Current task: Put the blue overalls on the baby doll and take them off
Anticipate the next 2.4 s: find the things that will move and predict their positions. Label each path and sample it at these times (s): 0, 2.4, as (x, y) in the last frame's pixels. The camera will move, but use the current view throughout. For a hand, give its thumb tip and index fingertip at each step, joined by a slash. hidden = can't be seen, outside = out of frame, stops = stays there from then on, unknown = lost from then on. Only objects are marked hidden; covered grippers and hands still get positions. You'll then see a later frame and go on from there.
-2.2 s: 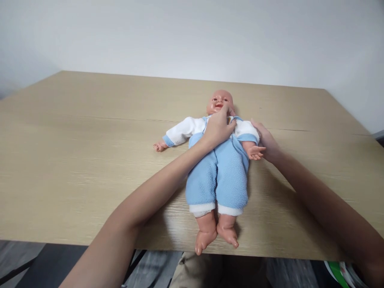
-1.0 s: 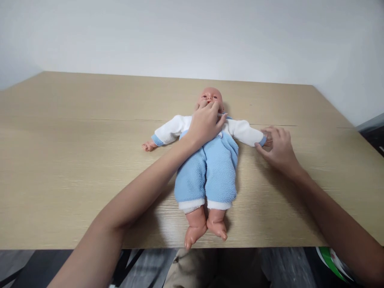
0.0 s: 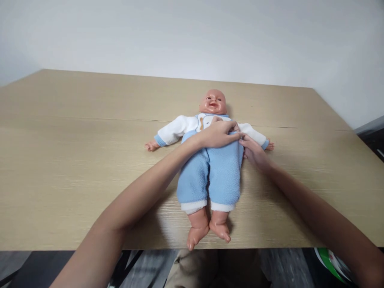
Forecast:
baby doll: (212, 150) (195, 141)
blue overalls with elephant bib: (212, 164) (194, 162)
left hand: (241, 134)/(235, 138) (181, 85)/(199, 92)
right hand: (235, 141)/(234, 140) (213, 136)/(210, 135)

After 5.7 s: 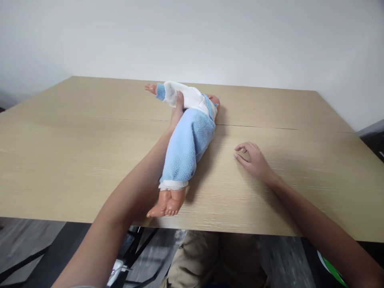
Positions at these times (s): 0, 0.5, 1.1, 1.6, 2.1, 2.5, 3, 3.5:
baby doll: hidden hidden (218, 146) (218, 145) (220, 143) (234, 174) (216, 252) outside
blue overalls with elephant bib: hidden hidden (218, 157) (217, 153) (218, 151) (234, 189) (241, 251) outside
right hand: (237, 155)/(236, 152) (235, 156)/(235, 153) (270, 126)/(251, 132) (259, 130)/(255, 140) (239, 137)/(240, 131) (262, 175)/(266, 157) unknown

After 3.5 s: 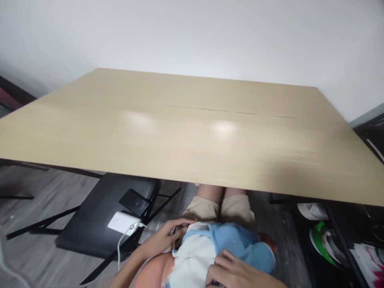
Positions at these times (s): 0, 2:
baby doll: (201, 256) (210, 256)
left hand: (191, 230)/(195, 228) (189, 258)/(190, 247)
right hand: outside (208, 213)/(213, 210)

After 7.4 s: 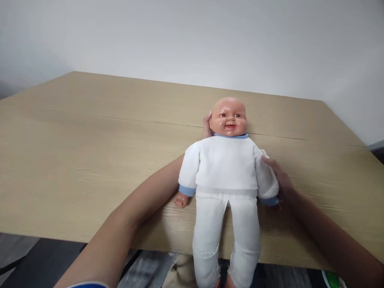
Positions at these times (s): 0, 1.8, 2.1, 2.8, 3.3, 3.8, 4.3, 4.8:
baby doll: (227, 186) (221, 159) stops
right hand: (256, 156)/(250, 160) (246, 163)/(256, 152) stops

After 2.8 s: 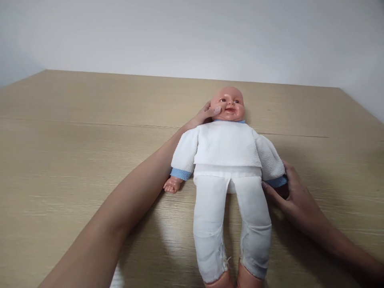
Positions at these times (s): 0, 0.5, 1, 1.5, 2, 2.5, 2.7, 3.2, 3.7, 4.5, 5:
baby doll: (228, 169) (228, 169) (230, 168) (230, 168) (230, 168) (230, 168) (231, 168) (231, 169) (231, 172) (242, 188) (257, 223)
left hand: (220, 107)/(226, 101) (221, 106)/(227, 103) (222, 106)/(230, 105) (222, 106)/(230, 104) (223, 106)/(232, 105) (222, 106)/(228, 103) (222, 105)/(227, 104) (225, 105)/(233, 107) (212, 109)/(213, 106) (196, 161)/(187, 145) (199, 235)/(185, 215)
right hand: (261, 182)/(268, 160) (262, 183)/(268, 160) (262, 183)/(268, 160) (262, 183)/(268, 160) (263, 182)/(268, 161) (263, 182)/(268, 161) (263, 180)/(267, 161) (261, 177)/(265, 158) (260, 176)/(267, 154) (270, 182)/(276, 156) outside

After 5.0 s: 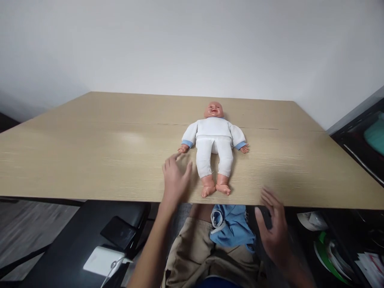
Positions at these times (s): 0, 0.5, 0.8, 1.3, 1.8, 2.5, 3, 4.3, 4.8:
blue overalls with elephant bib: (232, 226) (234, 227) (237, 227) (243, 249) (221, 189) (215, 130) (220, 130) (216, 132) (223, 133)
left hand: (193, 168)/(186, 158) (222, 236)/(228, 227) (225, 242)/(224, 220) (231, 275)/(231, 234) (207, 186)/(206, 145) (227, 114)/(222, 105) unknown
right hand: (256, 210)/(261, 194) (250, 229)/(250, 228) (247, 223)/(249, 222) (246, 246)/(243, 235) (236, 189)/(237, 170) (233, 134)/(228, 125) (241, 128)/(250, 114) (220, 145)/(216, 142) (240, 157)/(231, 151)

